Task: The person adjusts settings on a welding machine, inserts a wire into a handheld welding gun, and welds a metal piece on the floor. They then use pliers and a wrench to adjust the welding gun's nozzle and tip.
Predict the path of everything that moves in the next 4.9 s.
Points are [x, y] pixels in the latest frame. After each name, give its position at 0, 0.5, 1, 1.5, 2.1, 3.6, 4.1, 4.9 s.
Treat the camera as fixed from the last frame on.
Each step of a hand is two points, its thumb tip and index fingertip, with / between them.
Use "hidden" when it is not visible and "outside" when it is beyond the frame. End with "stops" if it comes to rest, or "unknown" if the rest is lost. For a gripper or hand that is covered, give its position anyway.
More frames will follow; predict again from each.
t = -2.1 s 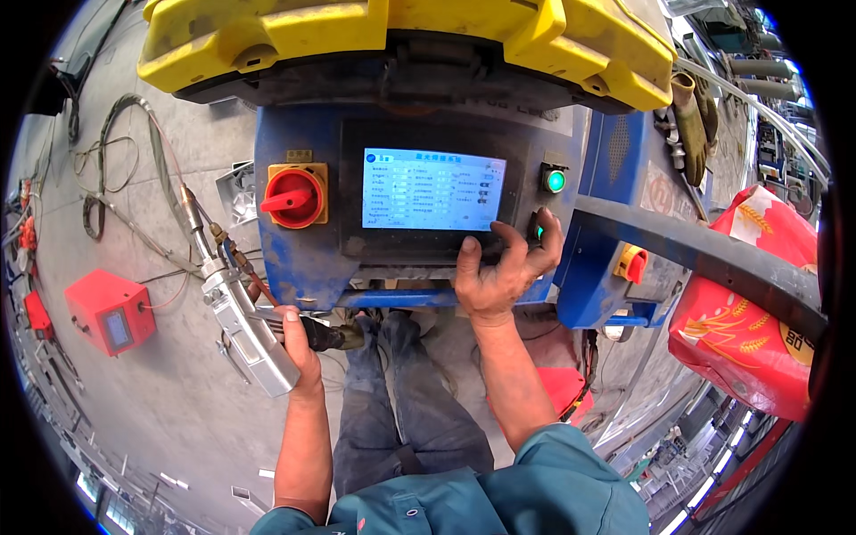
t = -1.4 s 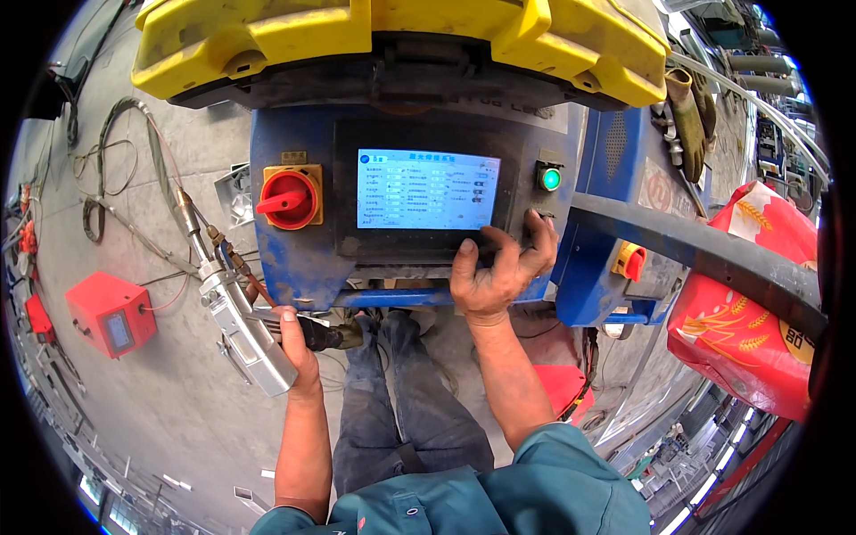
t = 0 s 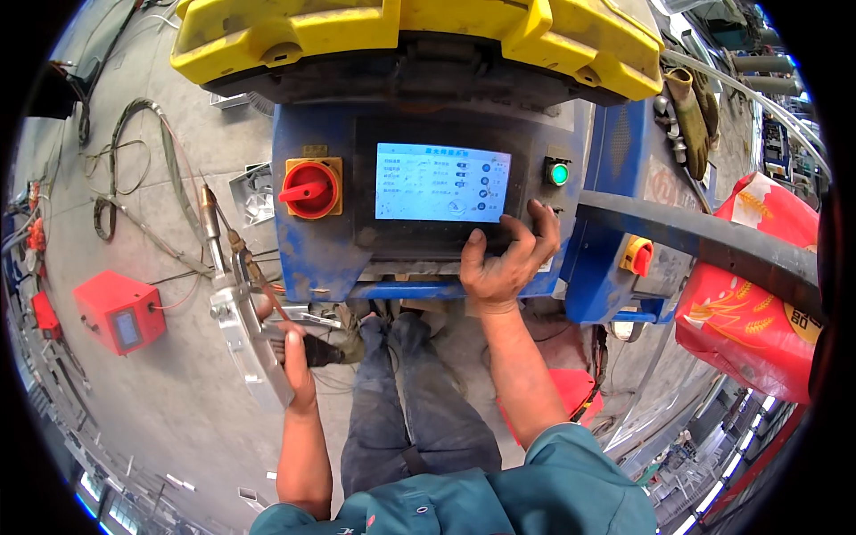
silver handheld welding gun: [246, 334] [296, 402] [309, 384] [317, 387] [320, 388] [271, 460] hidden hidden
left hand: [292, 335]/[269, 311] [338, 429]/[303, 395] [349, 411]/[307, 376] [352, 410]/[314, 377] [355, 408]/[316, 376] [318, 472]/[271, 425] unknown
right hand: [477, 230]/[509, 217] [477, 229]/[510, 213] [479, 228]/[515, 212] [479, 227]/[516, 209] [480, 226]/[517, 209] [444, 222]/[482, 196] unknown

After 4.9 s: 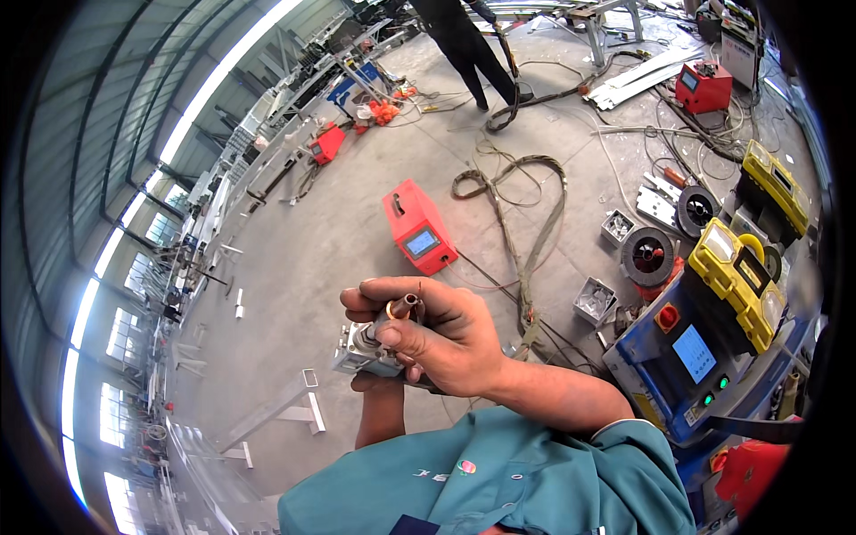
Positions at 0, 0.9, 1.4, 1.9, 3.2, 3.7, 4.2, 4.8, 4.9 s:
silver handheld welding gun: [366, 346] [422, 318] [552, 315] [624, 356] [602, 389] [594, 390] [586, 388] [548, 379] [506, 360]
left hand: [346, 384]/[398, 350] [438, 361]/[449, 314] [560, 339]/[534, 299] [600, 363]/[610, 335] [587, 393]/[591, 375] [583, 393]/[584, 377] [578, 390]/[578, 371] [548, 382]/[546, 359] [524, 379]/[517, 342]
right hand: [385, 333]/[363, 288] [516, 281]/[490, 250] [571, 224]/[606, 254] [635, 265]/[673, 299] [628, 303]/[650, 329] [619, 305]/[638, 330] [612, 300]/[629, 325] [577, 325]/[574, 327] [555, 322]/[555, 319]

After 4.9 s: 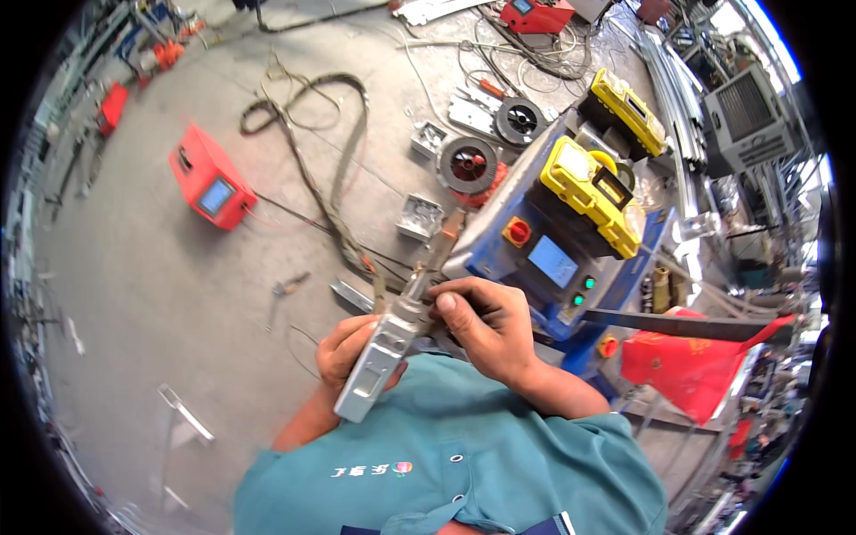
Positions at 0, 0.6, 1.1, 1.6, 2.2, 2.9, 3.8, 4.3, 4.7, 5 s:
silver handheld welding gun: [385, 353] [164, 387] [161, 400] [440, 288] [447, 270] [347, 296] [364, 321] [363, 316] stops
yellow-handled pliers: [294, 282] [294, 282] [294, 282] [294, 282] [294, 282] [294, 282] [298, 280] [324, 265] [338, 281] [342, 286]
left hand: [406, 358]/[386, 324] [198, 424]/[180, 338] [198, 429]/[177, 349] [409, 328]/[383, 289] [349, 371]/[334, 345] [265, 313]/[264, 306] [291, 292]/[289, 288] [311, 281]/[325, 275] [321, 295]/[328, 291] [323, 298]/[325, 293]
right hand: [439, 300]/[432, 289] [245, 393]/[238, 369] [240, 398]/[230, 366] [397, 342]/[389, 306] [413, 304]/[420, 287] [349, 305]/[353, 292] [375, 323]/[381, 315] stops

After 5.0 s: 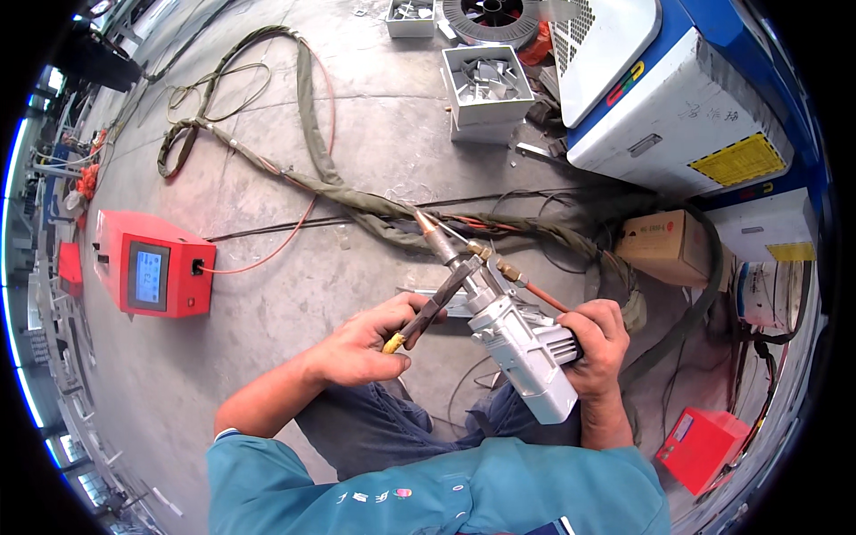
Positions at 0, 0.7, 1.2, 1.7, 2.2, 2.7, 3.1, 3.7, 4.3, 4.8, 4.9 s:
silver handheld welding gun: [518, 350] [510, 369] [544, 421] [525, 446] [515, 447] stops
yellow-handled pliers: [436, 304] [423, 321] [468, 414] [473, 434] [460, 433] stops
left hand: [401, 364]/[402, 349] [402, 374]/[416, 341] [427, 439]/[452, 394] [429, 436]/[457, 405] [429, 433]/[449, 406] [423, 433]/[443, 410] [422, 439]/[440, 413] [424, 441]/[440, 414] stops
right hand: [549, 343]/[566, 318] [552, 350]/[560, 327] [577, 462]/[563, 398] [520, 461]/[527, 428] [510, 457]/[521, 429] stops

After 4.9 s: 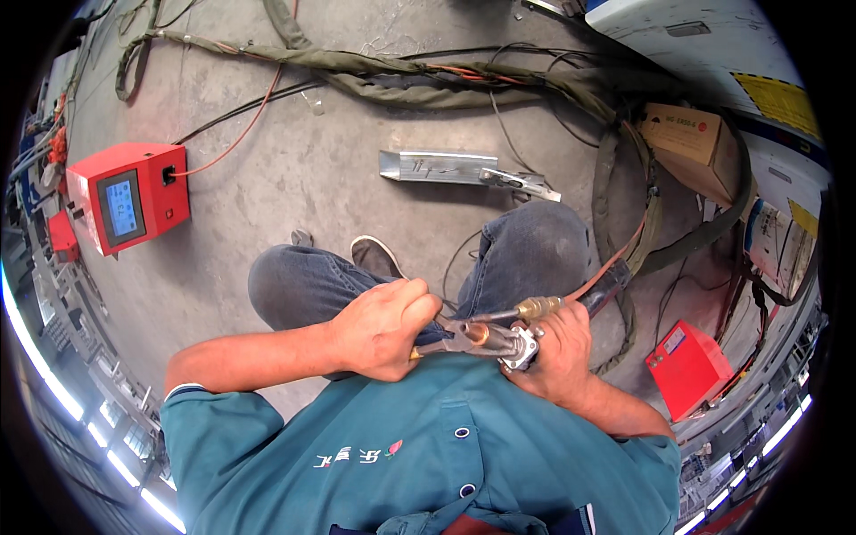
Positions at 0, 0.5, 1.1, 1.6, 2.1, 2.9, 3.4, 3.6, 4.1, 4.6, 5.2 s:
silver handheld welding gun: [514, 346] [520, 321] [533, 324] [608, 307] [431, 50] [136, 182] [159, 182] [159, 177] [140, 168] [158, 165] [167, 163]
yellow-handled pliers: [449, 341] [446, 309] [469, 217] [472, 143] [367, 167] stops
left hand: [416, 344]/[434, 309] [406, 340]/[435, 281] [437, 281]/[455, 213] [442, 191]/[448, 171] [488, 234]/[496, 144] [193, 233]/[235, 150] [214, 220]/[269, 142] [214, 207]/[274, 127] [215, 198]/[282, 112] [218, 190]/[289, 108] [222, 202]/[294, 122]
right hand: [510, 358]/[524, 326] [513, 339]/[530, 313] [514, 338]/[548, 311] [562, 331]/[598, 289] [377, 99]/[436, 35] [146, 68]/outside unknown

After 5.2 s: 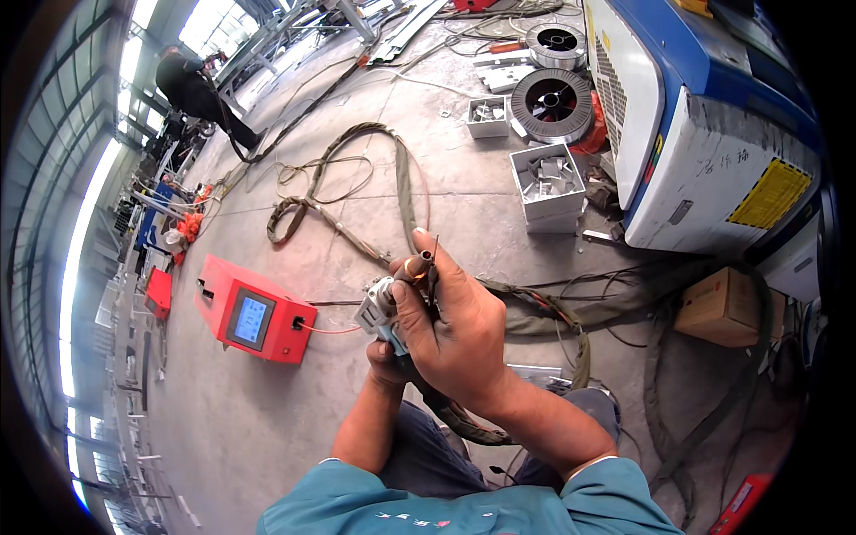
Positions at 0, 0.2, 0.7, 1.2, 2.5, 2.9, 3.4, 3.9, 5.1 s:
silver handheld welding gun: [381, 308] [386, 309] [381, 312] [146, 320] [477, 409] stops
left hand: [381, 343]/[432, 316] [386, 349]/[436, 323] [385, 358]/[414, 312] [194, 333]/[188, 296] [463, 432]/[473, 397] stops
right hand: [403, 287]/[421, 230] [412, 276]/[424, 230] [444, 257]/[440, 221] [371, 430]/[368, 405] [497, 498]/[491, 473] [499, 492]/[499, 473] [492, 504]/[488, 479] stops

